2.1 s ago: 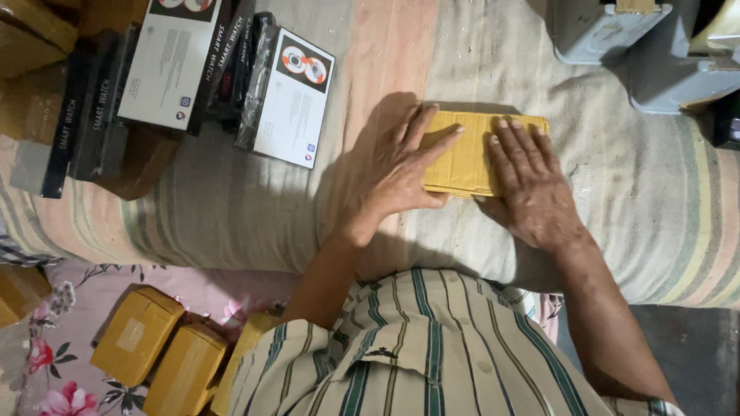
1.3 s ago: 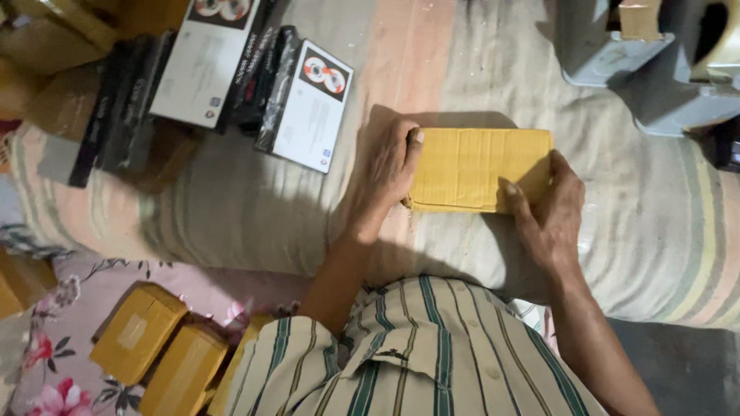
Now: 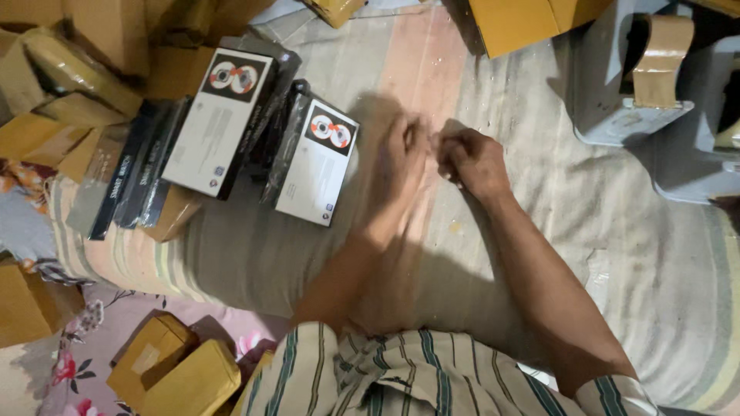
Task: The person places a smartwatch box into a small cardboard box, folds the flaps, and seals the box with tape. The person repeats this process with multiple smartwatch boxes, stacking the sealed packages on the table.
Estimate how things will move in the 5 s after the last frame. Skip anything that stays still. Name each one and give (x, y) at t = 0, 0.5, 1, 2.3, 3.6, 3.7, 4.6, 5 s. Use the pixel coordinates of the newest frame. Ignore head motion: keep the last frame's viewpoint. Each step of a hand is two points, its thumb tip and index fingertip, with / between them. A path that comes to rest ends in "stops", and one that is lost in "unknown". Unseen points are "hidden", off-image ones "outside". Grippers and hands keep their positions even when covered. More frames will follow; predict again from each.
smooth yellow cardboard box: hidden hidden outside (478, 228) (437, 235) (426, 255) (436, 268) (445, 235)
white-backed smartwatch box: (314, 162) (314, 162) (314, 162) (314, 162) (350, 211) (393, 240) (414, 227) (438, 220)
right hand: (454, 140)/(447, 141) (450, 136)/(448, 131) (506, 101)/(486, 110) (544, 199)/(545, 201) (461, 259)/(457, 202) (452, 272)/(452, 203) (489, 257)/(455, 201) (498, 231)/(487, 190)

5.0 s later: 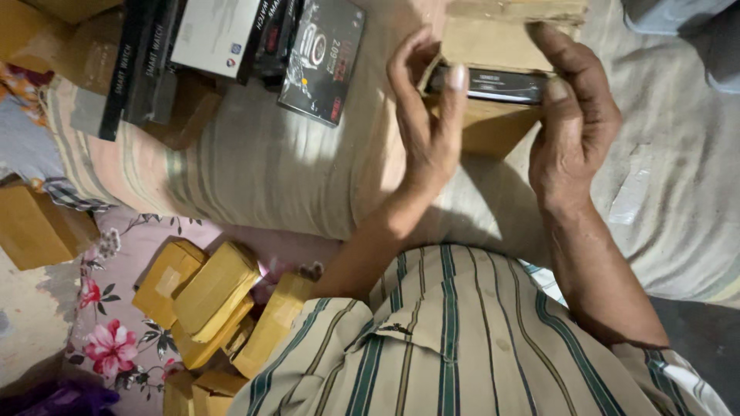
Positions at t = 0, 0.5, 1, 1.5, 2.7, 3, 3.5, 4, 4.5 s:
smooth yellow cardboard box: (497, 102) (517, 101) (519, 104) (521, 96) (598, 108) (603, 106) (571, 115) (520, 53) (505, 125)
white-backed smartwatch box: (490, 84) (523, 74) hidden hidden hidden hidden hidden hidden hidden
piece of brown tape: hidden hidden hidden hidden hidden hidden outside (667, 45) (550, 98)
left hand: (460, 79)/(423, 45) (474, 63)/(470, 55) (511, 63)/(503, 50) (526, 71)/(533, 22) (662, 49)/outside (653, 49)/outside (608, 54)/(605, 26) (468, 12)/outside (452, 116)/(439, 101)
right hand: (562, 87)/(553, 39) (585, 74)/(600, 46) (577, 80)/(604, 84) (572, 63)/(605, 38) unknown

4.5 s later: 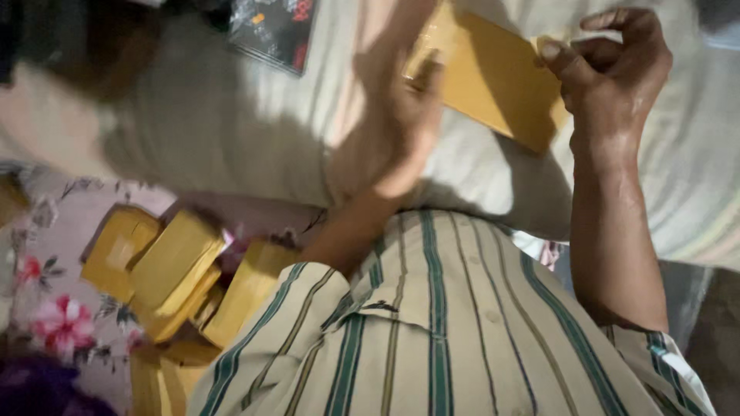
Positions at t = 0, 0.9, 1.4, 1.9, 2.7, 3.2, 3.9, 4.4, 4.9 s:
smooth yellow cardboard box: (491, 79) (515, 101) (511, 101) (512, 104) (521, 111) (514, 110) (522, 111) (519, 110) (526, 98)
piece of brown tape: (546, 46) (459, 78) (464, 81) hidden hidden (463, 95) (467, 97) (465, 97) (459, 81)
left hand: (433, 67)/(419, 47) (445, 104)/(421, 67) (447, 100)/(426, 63) (438, 102)/(430, 71) (550, 100)/(537, 43) (560, 112)/(573, 57) (444, 43)/(435, 9) (441, 98)/(435, 68) (461, 82)/(440, 27)
right hand: (551, 45)/(596, 22) (467, 79)/(503, 56) (526, 72)/(579, 48) (410, 157)/(450, 74) (540, 126)/(583, 86) (549, 128)/(586, 80) (569, 117)/(621, 81) (564, 117)/(614, 89) (581, 99)/(643, 66)

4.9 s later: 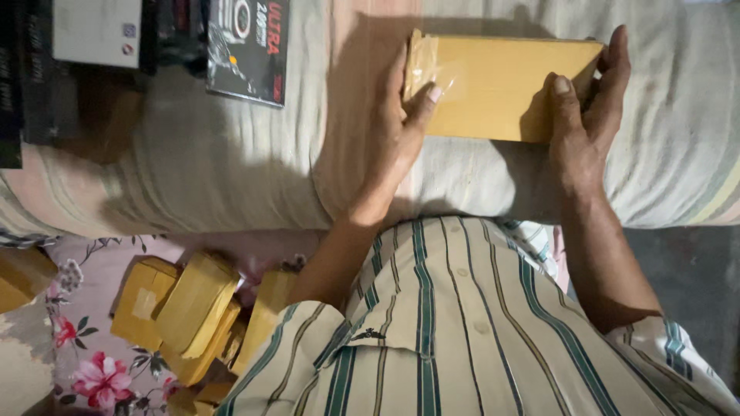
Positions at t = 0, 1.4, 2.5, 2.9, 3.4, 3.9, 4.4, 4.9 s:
smooth yellow cardboard box: (502, 88) (478, 67) (468, 67) (474, 65) (472, 63) (476, 58) (476, 51) (477, 46)
left hand: (433, 84)/(403, 37) (457, 33)/(445, 24) (435, 37)/(431, 18) (455, 57)/(436, 14) (427, 116)/(424, 41) (405, 101)/(422, 52) (409, 105)/(416, 51) (421, 81)/(418, 46)
right hand: (557, 78)/(613, 34) (488, 42)/(500, 24) (484, 29)/(495, 24) (474, 42)/(495, 19) (475, 111)/(494, 34) (472, 106)/(488, 44) (480, 97)/(493, 40) (494, 81)/(503, 33)

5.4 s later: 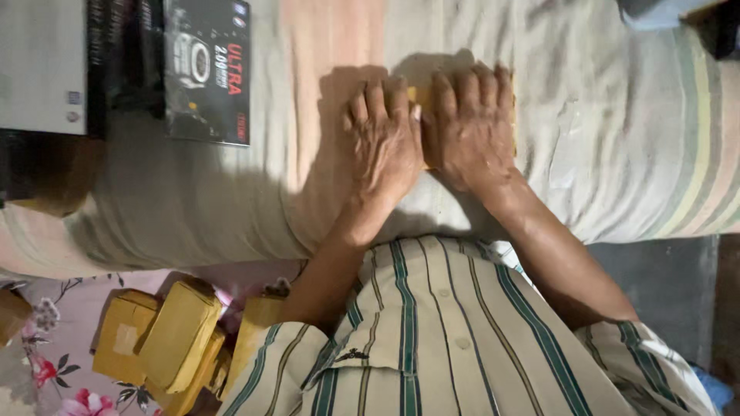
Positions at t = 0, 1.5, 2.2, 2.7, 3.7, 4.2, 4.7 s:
smooth yellow cardboard box: (437, 125) (440, 124) (437, 125) (415, 71) hidden hidden hidden
piece of brown tape: hidden hidden (494, 110) (499, 51) hidden hidden hidden
left hand: (416, 108)/(399, 83) (415, 178)/(416, 93) (413, 150)/(369, 78) (276, 122)/(309, 82) unknown
right hand: (425, 117)/(440, 77) (420, 174)/(436, 98) (470, 143)/(520, 85) (491, 81)/(483, 55) outside outside outside

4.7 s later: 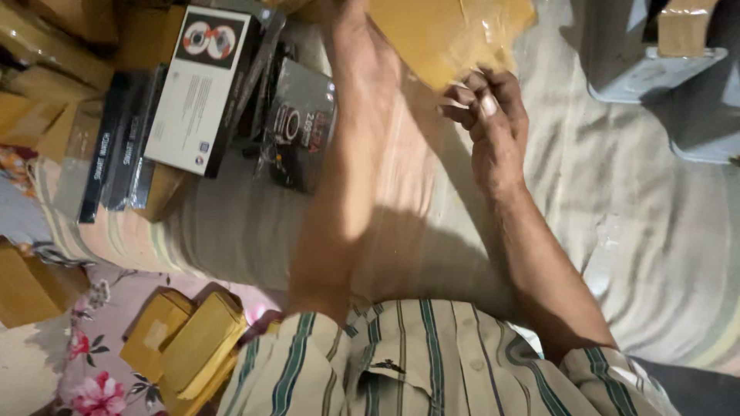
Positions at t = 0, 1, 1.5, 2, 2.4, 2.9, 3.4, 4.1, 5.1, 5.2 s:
yellow cardboard box with torn flap: (445, 32) (509, 184) (521, 196) (530, 214) (526, 207) (505, 190) (500, 196) (501, 189) (485, 200) (491, 192)
black Ultra smartwatch box: (298, 125) (298, 125) (298, 125) (298, 125) (298, 125) (298, 125) (304, 130) (443, 154) (497, 196) (507, 159)
right hand: (485, 104)/(484, 73) (538, 241)/(558, 183) (536, 193)/(602, 148) (594, 183)/(599, 179) (585, 168)/(584, 162) (602, 149)/(586, 156) (590, 156)/(574, 169) (594, 119)/(613, 106) (543, 119)/(537, 147) (551, 118)/(547, 158)

